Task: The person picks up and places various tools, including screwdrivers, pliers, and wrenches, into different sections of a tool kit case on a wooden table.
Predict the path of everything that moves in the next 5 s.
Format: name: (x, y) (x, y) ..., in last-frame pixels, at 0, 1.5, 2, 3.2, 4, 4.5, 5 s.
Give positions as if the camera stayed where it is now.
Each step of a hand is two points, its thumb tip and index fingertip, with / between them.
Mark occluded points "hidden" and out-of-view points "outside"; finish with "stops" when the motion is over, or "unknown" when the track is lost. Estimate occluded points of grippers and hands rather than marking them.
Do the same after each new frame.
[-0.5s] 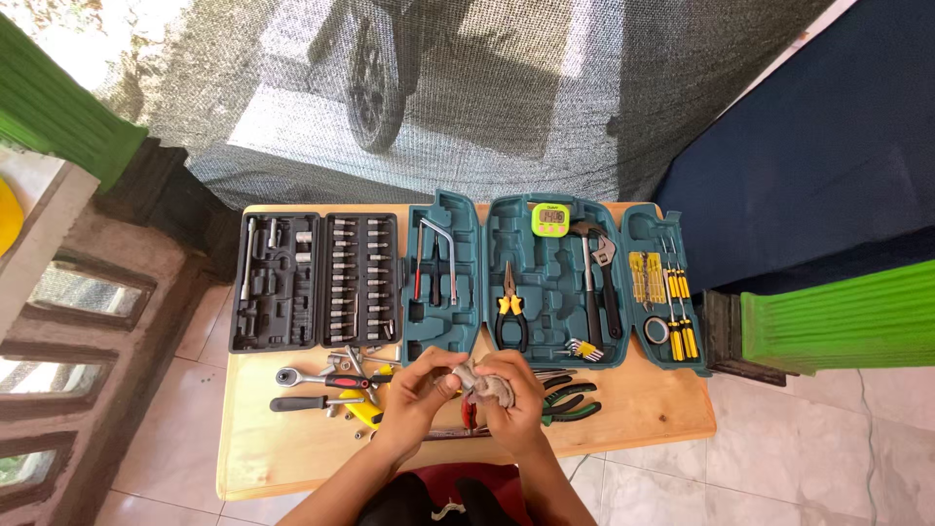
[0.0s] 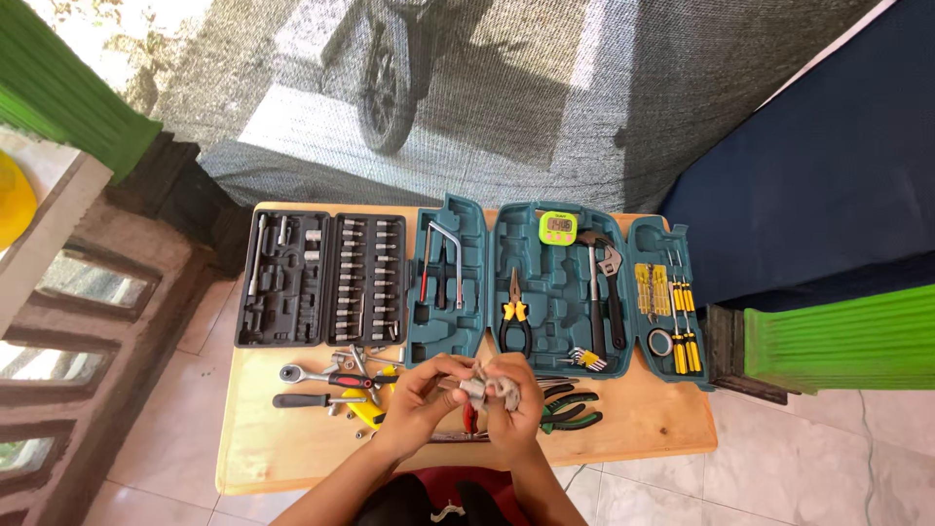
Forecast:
silver metal socket: (472, 387) (438, 355) (465, 392) (413, 332) (323, 239) stops
grey cleaning rag: (503, 390) (536, 370) (502, 388) (487, 390) (503, 372) (496, 377) (495, 377)
left hand: (465, 395)/(468, 379) (434, 372)/(437, 338) (469, 410)/(456, 377) (408, 344)/(405, 331) (320, 242)/(317, 234) (315, 244)/(327, 235) (307, 246)/(320, 230)
right hand: (488, 382)/(492, 369) (538, 368)/(545, 341) (511, 399)/(506, 363) (487, 387)/(489, 367) (500, 370)/(504, 351) (493, 372)/(496, 353) (492, 374)/(496, 353)

